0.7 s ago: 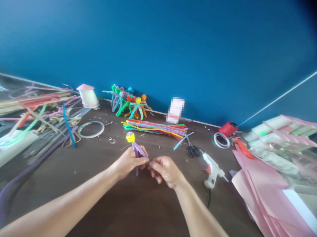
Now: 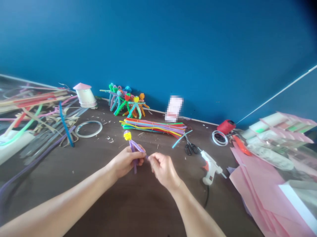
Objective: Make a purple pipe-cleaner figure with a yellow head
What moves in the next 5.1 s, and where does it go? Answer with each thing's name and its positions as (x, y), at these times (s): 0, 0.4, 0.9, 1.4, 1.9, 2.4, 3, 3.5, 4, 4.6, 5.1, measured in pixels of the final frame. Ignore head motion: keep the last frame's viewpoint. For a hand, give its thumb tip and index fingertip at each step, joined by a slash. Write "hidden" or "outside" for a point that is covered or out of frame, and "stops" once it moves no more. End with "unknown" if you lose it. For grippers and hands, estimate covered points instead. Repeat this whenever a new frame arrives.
purple pipe-cleaner figure with yellow head: (134, 147) (134, 147) (139, 144) (144, 149) (142, 151) (138, 143) (140, 145) (139, 143) (157, 134) (151, 133) (145, 134)
long purple pipe cleaner: hidden hidden hidden hidden hidden hidden (161, 126) (163, 127) (169, 128) (240, 129) (239, 141)
left hand: (147, 155)/(144, 153) (149, 154)/(145, 154) (142, 141)/(146, 143) (149, 151)/(150, 149) (145, 149)/(146, 149) (140, 142)/(141, 139) (143, 145)/(144, 141) (143, 141)/(146, 140) (161, 135)/(161, 134) (156, 130)/(156, 130) (146, 128)/(150, 131)
right hand: (151, 156)/(149, 165) (148, 158)/(150, 165) (152, 158)/(154, 165) (148, 158)/(150, 161) (148, 159)/(152, 161) (176, 140)/(176, 138) (183, 135)/(181, 132) (187, 133)/(185, 134) (188, 134)/(186, 135) (286, 139)/(278, 145) (207, 137)/(207, 134)

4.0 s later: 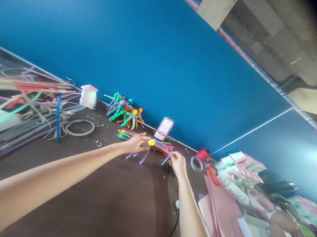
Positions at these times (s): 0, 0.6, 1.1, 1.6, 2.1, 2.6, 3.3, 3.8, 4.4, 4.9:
purple pipe-cleaner figure with yellow head: (145, 148) (140, 145) (137, 145) (138, 152) (136, 179) (128, 175) (127, 174) (126, 156) (125, 170) (125, 172)
long purple pipe cleaner: (156, 145) (212, 158) (207, 167) (171, 182) (170, 183) (168, 186) (164, 184) (154, 159) (150, 183) (151, 185)
white hot glue gun: (184, 186) (184, 186) (184, 186) (184, 186) (184, 186) (184, 186) (184, 186) (184, 186) (182, 184) (161, 166)
left hand: (149, 149)/(149, 149) (146, 144)/(145, 144) (140, 140)/(141, 143) (131, 166)/(126, 173) (145, 167)/(150, 163) (144, 161)/(145, 163) (144, 164)/(145, 164) (131, 141)/(132, 140) (140, 155)/(140, 155) (142, 159)/(141, 160)
right hand: (171, 154)/(170, 155) (240, 173)/(235, 177) (186, 159)/(186, 157) (152, 159)/(149, 163) (148, 163)/(144, 167) (154, 161)/(151, 160) (146, 163)/(143, 166) (182, 160)/(184, 159) (180, 191)/(182, 195) (162, 177)/(165, 172)

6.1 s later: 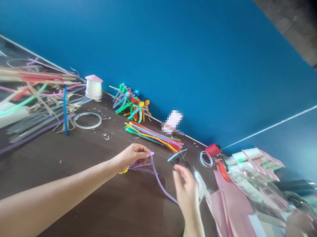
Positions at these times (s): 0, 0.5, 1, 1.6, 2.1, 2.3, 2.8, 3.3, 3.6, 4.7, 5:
purple pipe-cleaner figure with yellow head: (135, 167) (137, 166) (138, 167) (139, 168) (140, 167) (140, 167) (132, 161) (136, 163) (143, 166) (133, 158) (133, 157)
long purple pipe cleaner: (162, 188) (171, 195) (180, 200) (180, 201) (180, 200) (179, 200) (177, 199) (180, 197) (154, 162) (150, 160) (170, 193)
left hand: (153, 155)/(151, 157) (152, 155)/(151, 156) (153, 156)/(151, 157) (153, 158)/(152, 158) (153, 158)/(151, 159) (152, 159)/(151, 159) (146, 157)/(148, 159) (146, 162)/(147, 166) (153, 160)/(152, 164) (149, 157)/(149, 158) (149, 158)/(147, 160)
right hand: (177, 173)/(176, 167) (152, 157)/(153, 161) (153, 158)/(154, 162) (153, 160)/(154, 163) (153, 160)/(154, 164) (153, 160)/(153, 165) (152, 164)/(150, 165) (153, 162)/(151, 164) (155, 159)/(155, 165) (151, 165)/(148, 165) (154, 164)/(151, 165)

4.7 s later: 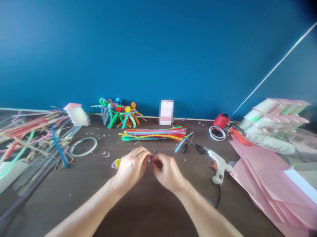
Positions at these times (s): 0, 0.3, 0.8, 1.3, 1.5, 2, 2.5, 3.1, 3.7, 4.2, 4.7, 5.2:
purple pipe-cleaner figure with yellow head: (133, 165) (133, 164) (137, 164) (137, 168) (137, 166) (138, 166) (144, 175) (143, 172) (140, 174) (136, 170) (141, 172) (142, 170)
long purple pipe cleaner: (151, 160) (182, 184) (178, 186) (178, 186) (178, 185) (178, 189) (179, 190) (154, 158) (152, 158) (155, 164) (176, 184) (175, 188)
left hand: (149, 157)/(150, 158) (149, 159)/(150, 161) (150, 160)/(153, 163) (150, 163)/(150, 166) (150, 163)/(150, 167) (152, 168)/(151, 173) (156, 162)/(158, 162) (150, 157)/(152, 158) (151, 158)/(152, 160) (145, 161)/(149, 161) (150, 162)/(153, 164) (150, 156)/(152, 154)
right hand: (154, 164)/(151, 165) (157, 162)/(154, 164) (155, 159)/(156, 162) (154, 162)/(156, 163) (155, 162)/(156, 165) (157, 167)/(160, 168) (158, 166)/(159, 171) (154, 163)/(152, 168) (153, 163)/(151, 169) (156, 165)/(153, 167) (158, 155)/(158, 159) (154, 159)/(155, 164)

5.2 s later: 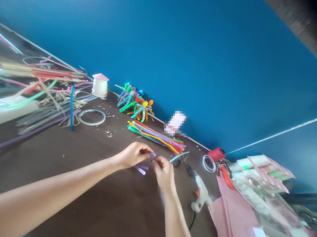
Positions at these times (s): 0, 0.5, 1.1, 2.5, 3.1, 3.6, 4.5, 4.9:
long purple pipe cleaner: (162, 196) (153, 156) (153, 154) (162, 195) (160, 202) (166, 202) (162, 202) (163, 201)
left hand: (152, 156)/(153, 155) (151, 155)/(151, 156) (152, 157)/(154, 159) (152, 162)/(152, 164) (145, 156)/(145, 159) (150, 165)/(150, 166) (149, 158)/(156, 160) (150, 158)/(152, 162)
right hand: (153, 160)/(152, 165) (150, 164)/(149, 164) (152, 161)/(149, 162) (156, 161)/(157, 166) (148, 166)/(145, 172) (155, 160)/(155, 161) (154, 157)/(151, 165) (156, 157)/(154, 165)

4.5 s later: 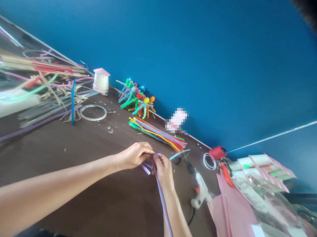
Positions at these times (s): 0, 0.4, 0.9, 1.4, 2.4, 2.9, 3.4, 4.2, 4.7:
long purple pipe cleaner: (162, 197) (164, 197) (163, 195) (159, 196) (184, 156) (167, 152) (181, 161) (168, 144) (172, 154)
left hand: (150, 154)/(157, 157) (151, 154)/(153, 158) (153, 154)/(155, 154) (151, 152)/(153, 153) (150, 156)/(146, 157) (151, 163)/(153, 163) (151, 151)/(153, 151) (153, 161)/(148, 161) (153, 157)/(155, 158)
right hand: (155, 154)/(152, 162) (157, 154)/(155, 161) (156, 154)/(154, 160) (153, 156)/(149, 157) (154, 156)/(153, 159) (158, 160)/(158, 161) (154, 155)/(155, 157) (155, 156)/(155, 158) (158, 156)/(159, 158)

